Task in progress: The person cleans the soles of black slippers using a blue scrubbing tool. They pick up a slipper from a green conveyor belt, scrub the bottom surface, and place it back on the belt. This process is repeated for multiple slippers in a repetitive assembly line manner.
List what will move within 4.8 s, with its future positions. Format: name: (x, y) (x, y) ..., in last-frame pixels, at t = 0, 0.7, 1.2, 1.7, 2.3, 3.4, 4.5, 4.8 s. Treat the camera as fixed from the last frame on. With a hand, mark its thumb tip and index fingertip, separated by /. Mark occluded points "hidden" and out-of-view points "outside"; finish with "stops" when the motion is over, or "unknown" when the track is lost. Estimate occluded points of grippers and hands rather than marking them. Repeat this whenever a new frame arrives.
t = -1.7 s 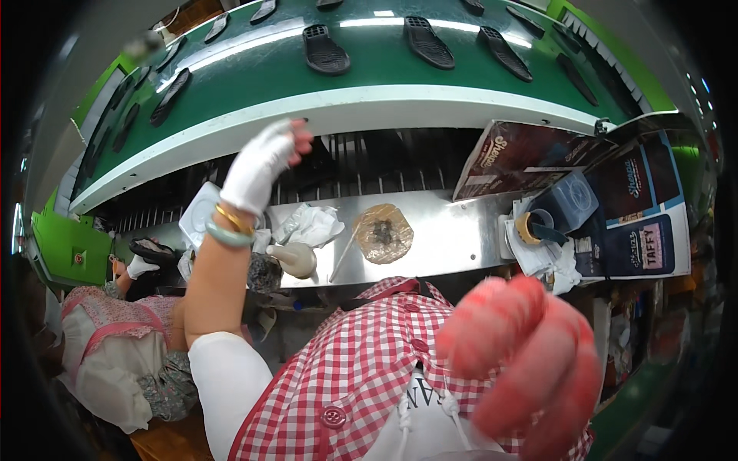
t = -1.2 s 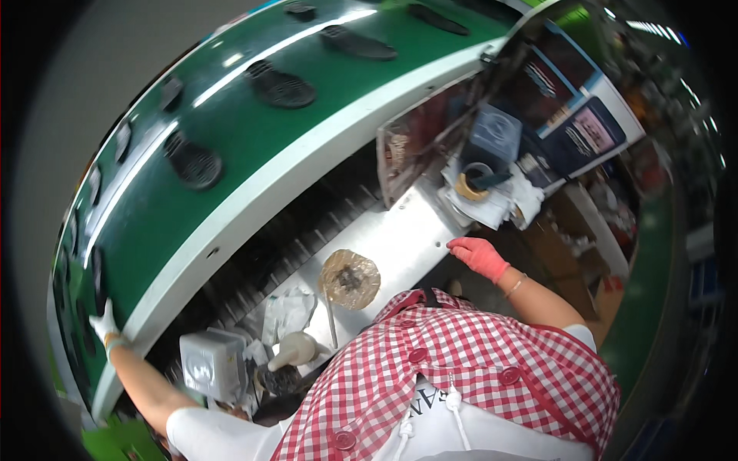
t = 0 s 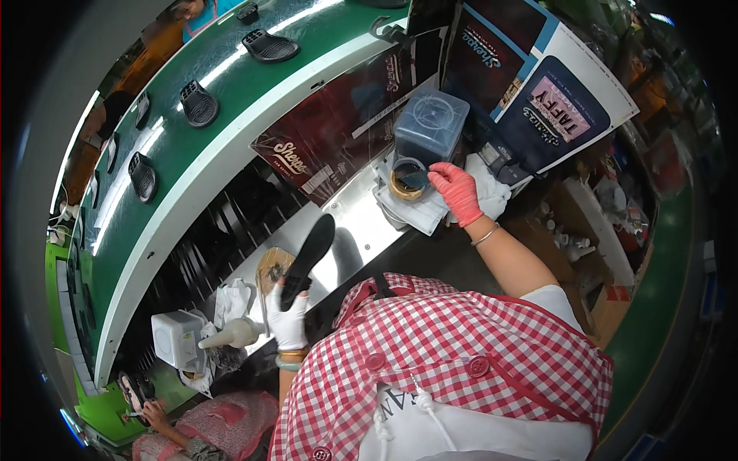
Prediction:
black slipper sole: (307, 259) (345, 260) (350, 263) (330, 253) (319, 241) (343, 233) (385, 273) (374, 278)
blue scrubbing brush: (419, 179) (420, 172) (421, 178) (409, 191) (348, 236) (360, 260) (356, 271) (378, 262)
left hand: (302, 296)/(282, 280) (321, 284)/(339, 278) (332, 278)/(352, 268) (309, 275)/(333, 260) (281, 276)/(324, 245) (294, 252)/(338, 224) (328, 243)/(371, 255) (324, 245)/(372, 263)
right hand: (431, 176)/(431, 169) (427, 167)/(426, 162) (427, 172)/(426, 169) (432, 173)/(424, 176) (359, 210)/(352, 214) (364, 238)/(357, 241) (345, 252)/(347, 259) (373, 243)/(374, 248)

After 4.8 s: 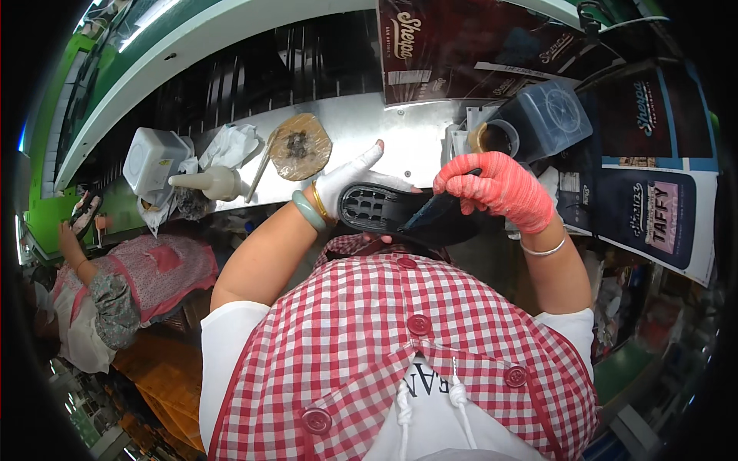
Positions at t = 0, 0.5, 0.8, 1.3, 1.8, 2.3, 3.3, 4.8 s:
black slipper sole: (406, 213) (357, 160) (357, 185) (378, 136) (389, 128) (399, 137) (397, 147) (386, 204)
blue scrubbing brush: (435, 206) (515, 148) (503, 150) (459, 158) (434, 153) (476, 114) (415, 195) (425, 193)
left hand: (379, 146)/(412, 196) (317, 148)/(355, 146) (327, 184)/(363, 188) (341, 150)/(388, 148) (353, 158)/(408, 142) (371, 189)/(419, 160) (342, 148)/(396, 147) (360, 156)/(384, 182)
right hand: (451, 184)/(442, 189) (532, 143)/(527, 141) (518, 147)/(514, 145) (506, 143)/(487, 140) (474, 141)/(456, 132) (514, 109)/(498, 97) (444, 172)/(427, 173) (430, 171)/(424, 175)

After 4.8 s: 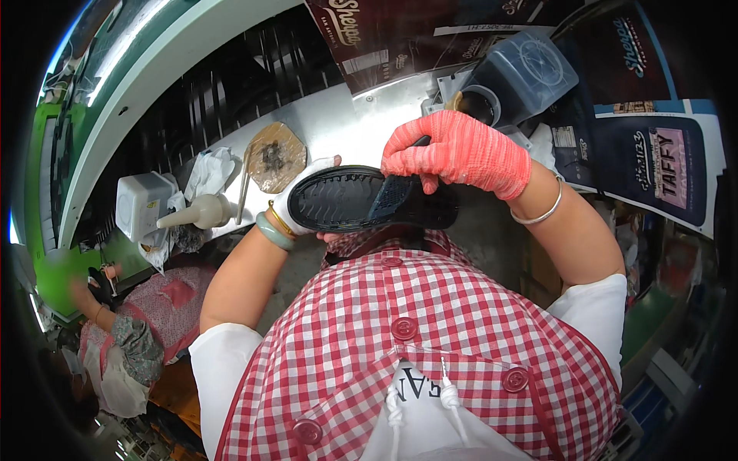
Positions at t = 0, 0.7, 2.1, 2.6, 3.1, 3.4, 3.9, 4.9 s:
black slipper sole: (369, 199) (368, 185) (136, 31) stops
black slipper sole: hidden hidden (60, 155) (60, 155) (70, 146) (68, 142) (67, 156) (363, 187)
blue scrubbing brush: (395, 190) (346, 189) (464, 69) (435, 111) (418, 124) (415, 126) (453, 107) (505, 119)
left hand: (330, 158)/(360, 180) (341, 148)/(379, 174) (114, 83)/(141, 63) (79, 150)/(70, 160) (79, 147)/(70, 161) (74, 144)/(75, 156) (84, 200)/(88, 171) (345, 193)/(366, 195)
right hand: (395, 166)/(392, 169) (396, 215)/(385, 193) (504, 80)/(498, 68) (470, 125)/(468, 116) (451, 140)/(454, 129) (446, 138)/(448, 128) (491, 117)/(486, 107) (529, 114)/(524, 112)

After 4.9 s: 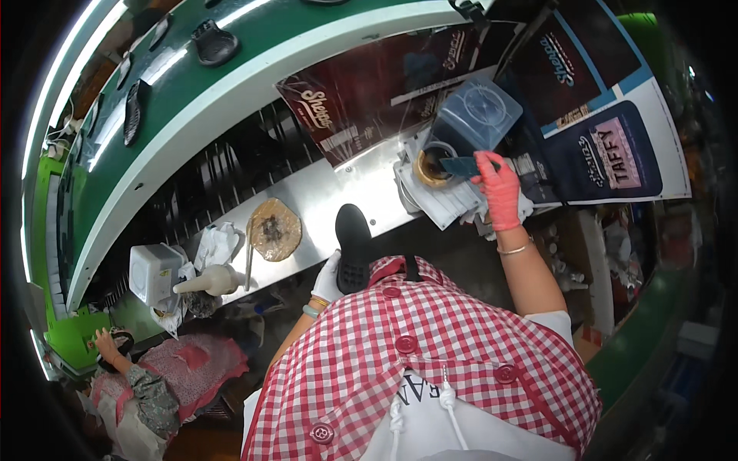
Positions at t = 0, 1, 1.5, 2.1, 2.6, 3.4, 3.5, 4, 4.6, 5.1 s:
black slipper sole: (353, 247) (343, 223) (332, 200) (333, 193) (356, 204) (383, 251) (380, 252) (377, 242) (344, 239) (339, 212)
blue scrubbing brush: (462, 166) (451, 170) (375, 204) (366, 224) (369, 240) (360, 246) (364, 247) (413, 234) (445, 168) (417, 187)
left hand: (338, 254)/(357, 254) (316, 231)/(341, 221) (285, 219)/(338, 207) (293, 210)/(338, 189) (304, 209)/(356, 191) (333, 202)/(387, 226) (337, 202)/(387, 231) (344, 202)/(379, 225) (311, 245)/(345, 241) (309, 225)/(342, 213)
right hand: (481, 156)/(479, 156) (469, 159)/(467, 160) (407, 177)/(392, 177) (389, 199)/(378, 202) (387, 216)/(377, 217) (356, 220)/(355, 223) (363, 219)/(360, 224) (428, 210)/(422, 217) (458, 163)/(456, 161) (450, 166)/(438, 169)

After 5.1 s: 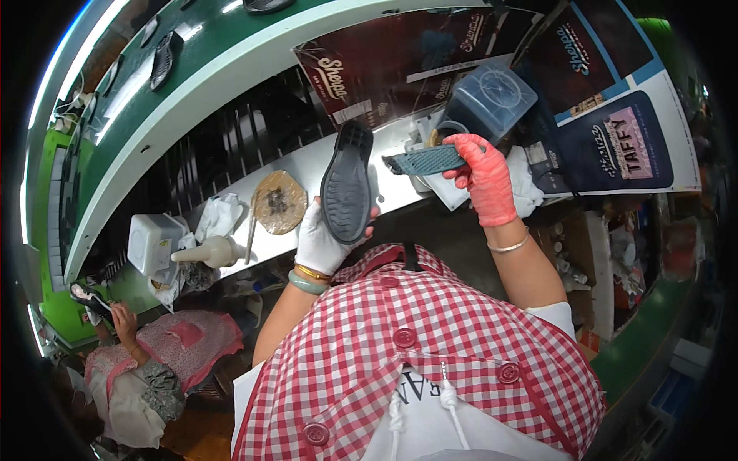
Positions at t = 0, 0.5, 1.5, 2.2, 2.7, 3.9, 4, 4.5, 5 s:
black slipper sole: (347, 181) (348, 160) (350, 167) (367, 170) (370, 214) (369, 237) (367, 236) (357, 221) (345, 192)
blue scrubbing brush: (428, 160) (377, 176) (392, 162) (384, 208) (365, 217) (419, 225) (427, 224) (377, 217) (458, 133)
left hand: (315, 195)/(349, 185) (307, 190)/(359, 167) (318, 197)/(363, 173) (314, 180)/(370, 175) (348, 187)/(384, 195) (338, 186)/(369, 211) (339, 187)/(372, 216) (347, 179)/(387, 207) (327, 208)/(357, 181)
right hand: (462, 140)/(449, 144) (411, 157)/(395, 152) (426, 142)/(409, 147) (408, 185)/(394, 187) (370, 191)/(366, 191) (438, 200)/(428, 203) (450, 197)/(440, 201) (411, 236)/(404, 216) (523, 139)/(502, 126)

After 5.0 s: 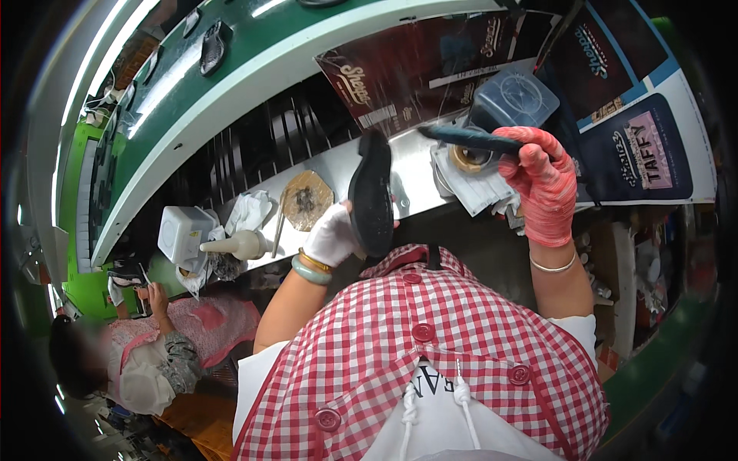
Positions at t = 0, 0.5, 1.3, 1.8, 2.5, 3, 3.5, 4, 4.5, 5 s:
black slipper sole: (371, 192) (277, 234) (262, 166) (154, 105) (180, 84) stops
black slipper sole: hidden (108, 181) (108, 181) (108, 181) (112, 175) (115, 170) (115, 163) (118, 164) (116, 169) (124, 184)
blue scrubbing brush: (470, 138) (486, 129) (469, 138) (430, 134) (430, 147) (422, 159) (432, 169) (422, 172) (422, 163) (446, 148)
left hand: (347, 206)/(380, 182) (258, 237)/(217, 206) (254, 214)/(242, 174) (116, 151)/(136, 118) (125, 187)/(110, 193) (120, 183)/(110, 191) (115, 186)/(115, 188) (120, 182)/(111, 192) (116, 181)/(109, 197) (118, 211)/(122, 209)
right hand: (534, 145)/(515, 132) (525, 126)/(516, 119) (502, 125)/(491, 122) (458, 122)/(448, 122) (457, 140)/(451, 135) (445, 154)/(443, 153) (458, 165)/(455, 161) (447, 167)/(447, 164) (445, 157)/(444, 155) (474, 136)/(467, 137)

